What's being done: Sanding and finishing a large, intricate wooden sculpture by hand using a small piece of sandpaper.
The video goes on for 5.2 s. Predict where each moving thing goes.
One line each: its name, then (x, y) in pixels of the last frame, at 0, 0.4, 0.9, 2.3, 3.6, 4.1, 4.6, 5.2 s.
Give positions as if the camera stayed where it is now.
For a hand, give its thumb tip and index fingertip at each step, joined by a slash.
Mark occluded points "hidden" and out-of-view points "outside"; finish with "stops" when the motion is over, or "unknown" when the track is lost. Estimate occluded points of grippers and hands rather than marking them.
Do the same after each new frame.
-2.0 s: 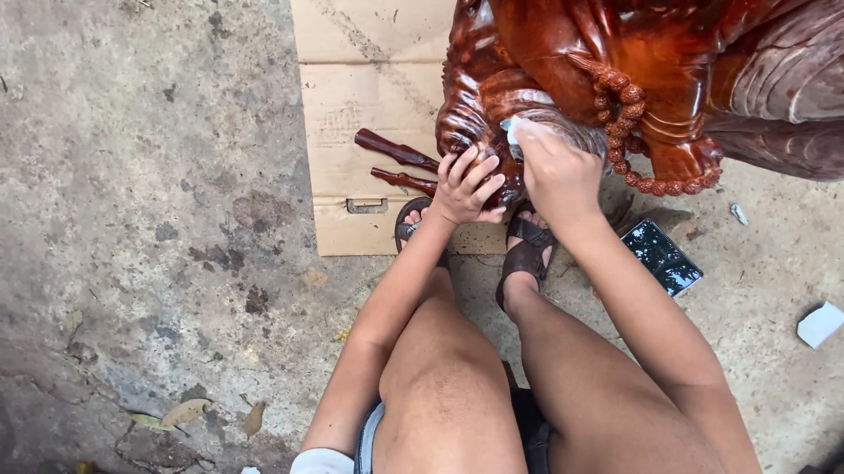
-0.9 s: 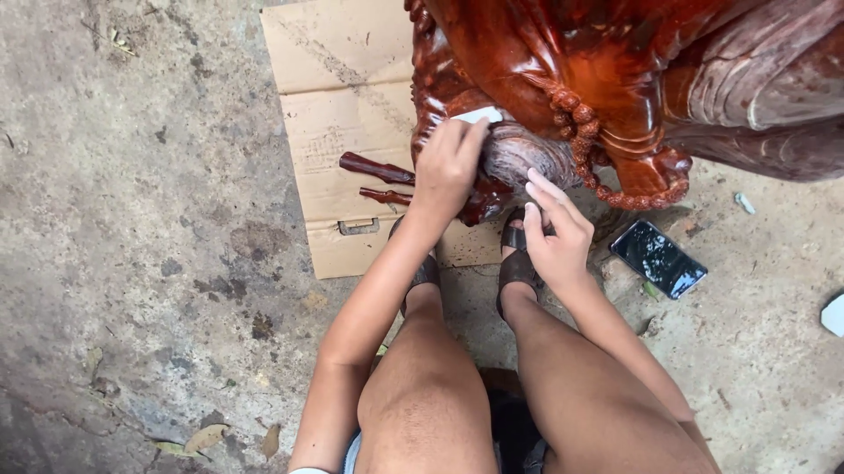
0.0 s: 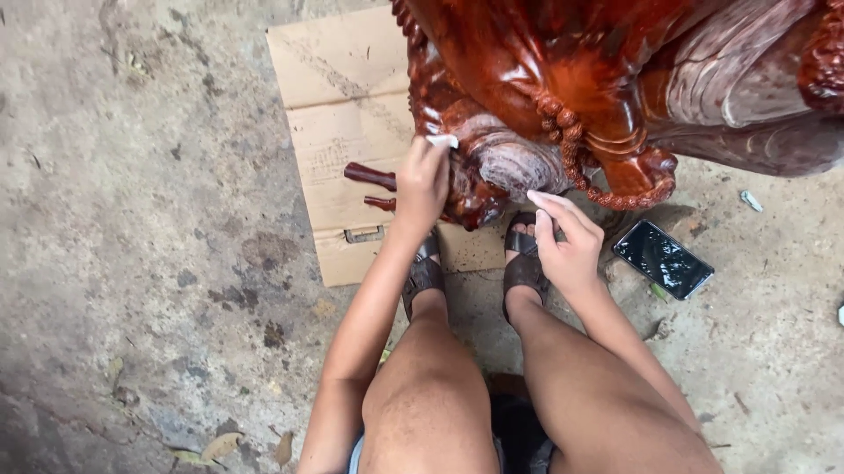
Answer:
small folded piece of sandpaper: (443, 141) (443, 134) (482, 121) (468, 139) (496, 135) (484, 135) (467, 136) (482, 129)
left hand: (446, 149)/(452, 140) (442, 142)/(447, 133) (483, 130)/(487, 121) (477, 153)/(470, 141) (494, 131)/(493, 134) (473, 138)/(481, 140) (462, 138)/(465, 134) (493, 126)/(482, 129)
right hand: (540, 208)/(530, 199) (538, 207)/(529, 199) (539, 211)/(530, 202) (549, 216)/(541, 205) (539, 225)/(530, 216) stops

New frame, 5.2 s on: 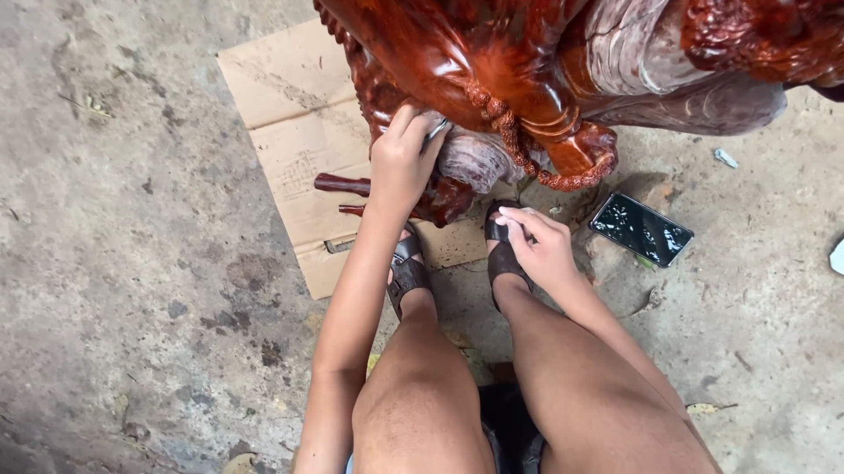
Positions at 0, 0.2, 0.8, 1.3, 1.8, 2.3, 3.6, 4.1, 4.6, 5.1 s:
small folded piece of sandpaper: (438, 128) (421, 140) (444, 128) (443, 130) (431, 136) (455, 135) (426, 150) (409, 156) (443, 133) (424, 151)
left hand: (448, 124)/(437, 128) (436, 135)/(420, 145) (459, 125)/(443, 134) (461, 126)/(447, 135) (451, 126)/(438, 137) (463, 130)/(448, 139) (441, 146)/(425, 164) (422, 151)/(414, 152) (429, 142)/(435, 130) (420, 166)/(423, 150)
right hand: (513, 219)/(500, 211) (518, 219)/(506, 211) (505, 222)/(496, 212) (505, 225)/(495, 215) (505, 223)/(495, 213) (504, 223)/(491, 216) (505, 221)/(495, 212) (495, 221)/(484, 214) (486, 220)/(473, 212) (489, 220)/(476, 211)

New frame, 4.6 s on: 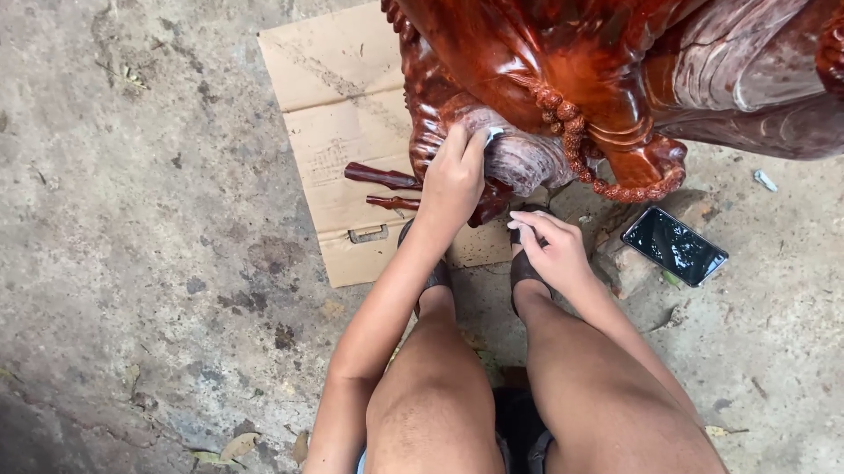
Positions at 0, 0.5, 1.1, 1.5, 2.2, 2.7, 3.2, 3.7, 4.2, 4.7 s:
small folded piece of sandpaper: (491, 134) (468, 151) (478, 165) (476, 168) (543, 222) (513, 208) (517, 198) (505, 203) (530, 198) (517, 208)
left hand: (475, 142)/(482, 130) (462, 166)/(468, 149) (482, 180)/(482, 168) (480, 175)/(480, 172) (510, 258)/(503, 230) (449, 194)/(454, 148) stops
right hand: (522, 226)/(510, 216) (525, 225)/(513, 215) (528, 227)/(516, 217) (530, 229)/(519, 219) (544, 220)/(533, 212) (516, 199)/(520, 218) (524, 188)/(525, 210) (508, 197)/(513, 216) (535, 196)/(537, 210) (520, 199)/(523, 218)

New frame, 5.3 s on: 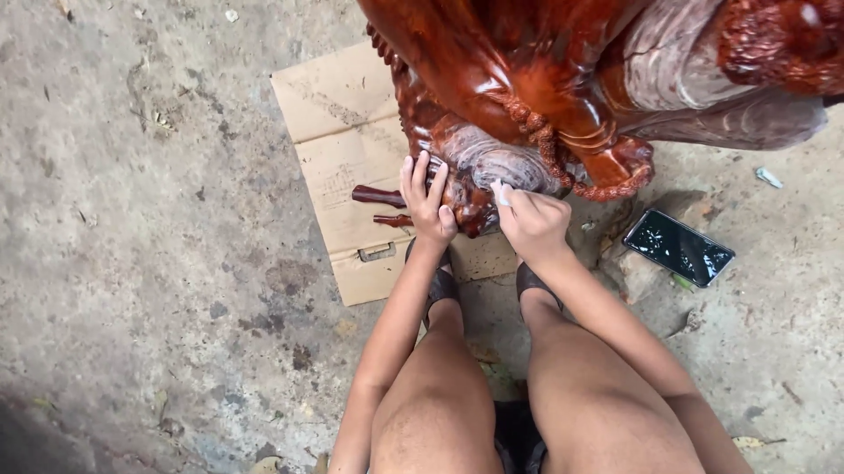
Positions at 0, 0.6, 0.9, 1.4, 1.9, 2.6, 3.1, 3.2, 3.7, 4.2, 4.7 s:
small folded piece of sandpaper: (501, 192) (509, 194) (513, 191) (527, 174) (525, 173) (518, 165) (530, 175) (522, 168) (506, 154) (515, 167) (503, 172)
left hand: (447, 209)/(446, 166) (448, 206)/(447, 163) (447, 207)/(445, 164) (448, 206)/(448, 163) (449, 208)/(449, 165) (448, 206)/(447, 162) (446, 202)/(445, 162) (445, 188)/(446, 160) (431, 142)/(403, 114) stops
right hand: (505, 186)/(505, 199) (515, 194)/(516, 202) (520, 192)/(521, 200) (522, 173)/(525, 183) (531, 176)/(528, 181) (522, 163)/(523, 174) (529, 171)/(532, 188) (522, 166)/(520, 174) (513, 152)/(509, 161) (513, 164)/(510, 165) (503, 173)/(505, 172)

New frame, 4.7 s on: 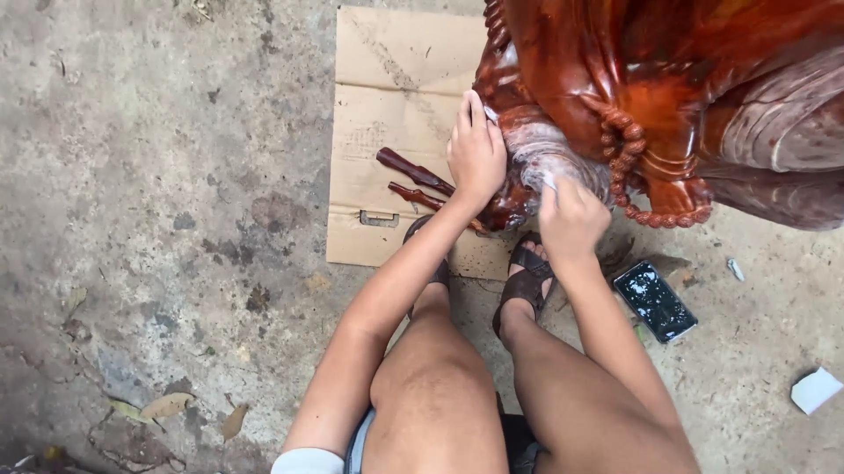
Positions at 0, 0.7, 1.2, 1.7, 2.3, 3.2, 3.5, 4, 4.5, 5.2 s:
small folded piece of sandpaper: (547, 180) (544, 199) (536, 205) (515, 191) (515, 117) (546, 128) (536, 129) (545, 128) (497, 130) (520, 128)
left hand: (491, 126)/(474, 90) (486, 133)/(472, 99) (509, 198)/(506, 177) (515, 192)/(522, 151) (517, 128)/(518, 121) (537, 129)/(552, 122) (529, 136)/(541, 130) (535, 134)/(547, 124) (479, 138)/(491, 131) (495, 135)/(517, 127)
right hand: (547, 182)/(550, 182) (553, 194)/(549, 209) (533, 193)/(535, 204) (503, 206)/(512, 196) (543, 197)/(544, 189) (536, 198)/(533, 187) (545, 200)/(540, 189) (542, 204)/(538, 191) (547, 207)/(544, 195) (536, 211)/(533, 199)

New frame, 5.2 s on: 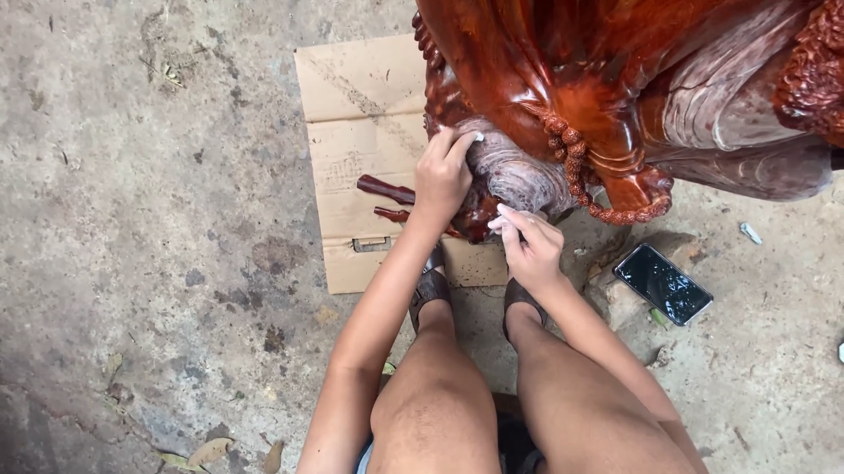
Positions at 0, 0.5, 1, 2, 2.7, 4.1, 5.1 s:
small folded piece of sandpaper: (477, 137) (457, 140) (481, 157) (535, 196) (560, 208) (565, 206) hidden
left hand: (455, 147)/(474, 137) (441, 151)/(457, 141) (492, 150)/(510, 140) (532, 215)/(546, 199) (463, 216)/(464, 191) (492, 221)/(438, 178) (491, 223)/(455, 177)
right hand: (504, 219)/(497, 208) (515, 218)/(507, 206) (507, 220)/(498, 210) (549, 220)/(550, 207) (564, 211)/(569, 214) (559, 176)/(561, 191) (562, 146)/(567, 155)

